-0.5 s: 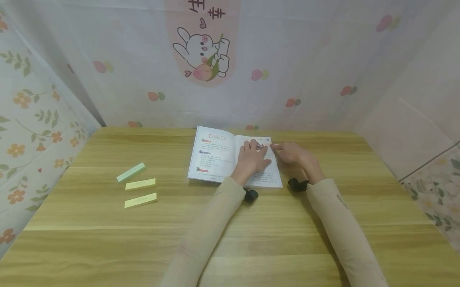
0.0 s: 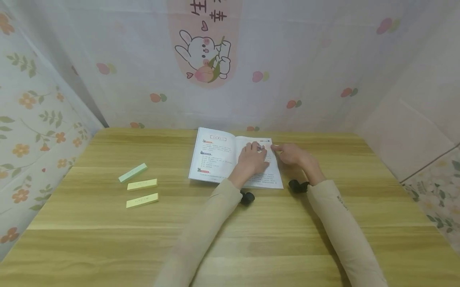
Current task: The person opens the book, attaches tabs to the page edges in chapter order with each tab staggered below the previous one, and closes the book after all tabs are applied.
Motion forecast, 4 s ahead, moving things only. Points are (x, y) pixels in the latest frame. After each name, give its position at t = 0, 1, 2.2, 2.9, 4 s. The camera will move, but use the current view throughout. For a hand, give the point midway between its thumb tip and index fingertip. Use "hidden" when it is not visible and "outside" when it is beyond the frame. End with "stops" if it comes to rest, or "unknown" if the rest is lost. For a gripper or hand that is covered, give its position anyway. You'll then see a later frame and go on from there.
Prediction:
left hand: (270, 157) (252, 156) (226, 169) (222, 175) (222, 177)
right hand: (279, 149) (270, 144) (270, 169) (271, 176) (274, 171)

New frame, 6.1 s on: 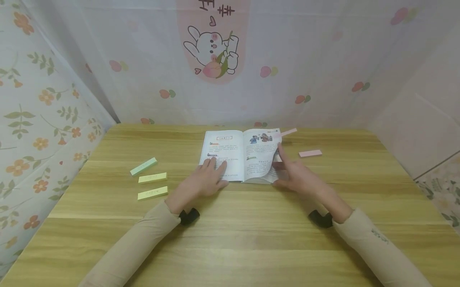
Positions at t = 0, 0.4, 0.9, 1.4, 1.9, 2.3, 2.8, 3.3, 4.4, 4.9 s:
pink sticky tab: (287, 133) (287, 131) (288, 132) (286, 127) (287, 131) (284, 122) (280, 116) (276, 112) hidden hidden
left hand: (230, 172) (230, 172) (230, 172) (229, 172) (229, 172) (229, 172) (229, 170) (229, 168) (246, 145) (246, 142)
right hand: (279, 164) (278, 164) (278, 163) (278, 158) (275, 163) (274, 155) (272, 151) (269, 149) (254, 148) (246, 153)

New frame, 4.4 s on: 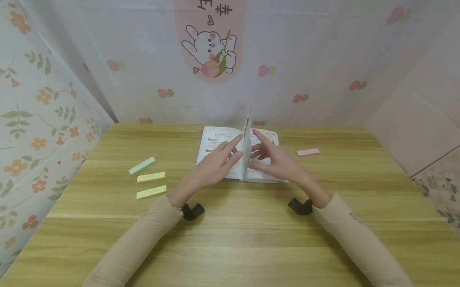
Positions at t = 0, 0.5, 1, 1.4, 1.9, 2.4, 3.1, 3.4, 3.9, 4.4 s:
pink sticky tab: hidden hidden (230, 103) (224, 104) (219, 106) (208, 114) (199, 129) (199, 134) stops
left hand: (245, 144) (244, 141) (239, 136) (231, 134) (221, 138) (214, 140) (208, 156) (211, 160) unknown
right hand: (252, 147) (245, 152) (238, 160) (238, 164) (238, 168) (238, 171) (238, 175) (238, 176) (239, 175) (238, 167)

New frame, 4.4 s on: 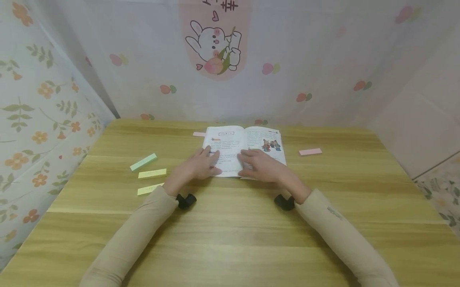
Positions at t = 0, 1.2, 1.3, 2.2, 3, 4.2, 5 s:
right hand: (241, 166) (238, 158) (238, 157) (242, 149) (239, 146) (243, 155) (244, 157)

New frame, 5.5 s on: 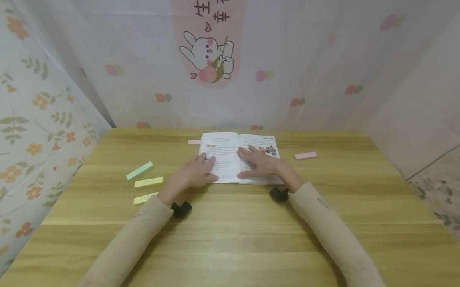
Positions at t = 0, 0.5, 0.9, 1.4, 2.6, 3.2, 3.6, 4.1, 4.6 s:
green sticky tab pad: (139, 171) (139, 171) (139, 171) hidden (139, 169) (146, 158) (157, 145) (173, 140) (191, 143)
left hand: (218, 167) (204, 155) (191, 151) (172, 150) (136, 172) (142, 161) (157, 148) (172, 143) (189, 146)

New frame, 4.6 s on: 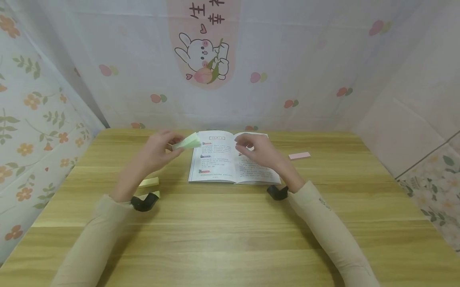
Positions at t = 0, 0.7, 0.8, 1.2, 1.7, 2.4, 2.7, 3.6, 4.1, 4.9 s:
green sticky tab pad: (187, 143) (204, 150) (205, 151) (208, 153) (209, 154) (212, 151) (214, 150) (239, 147) (261, 152) (288, 162)
single green sticky tab: hidden hidden hidden hidden hidden (217, 147) (227, 142) (267, 124) (288, 120) (304, 114)
left hand: (185, 146) (203, 154) (205, 154) (208, 156) (210, 158) (211, 155) (213, 154) (239, 148) (260, 152) (287, 161)
right hand: (238, 146) (226, 153) (224, 154) (223, 157) (224, 159) (234, 150) (246, 142) (285, 126) (307, 123) (324, 118)

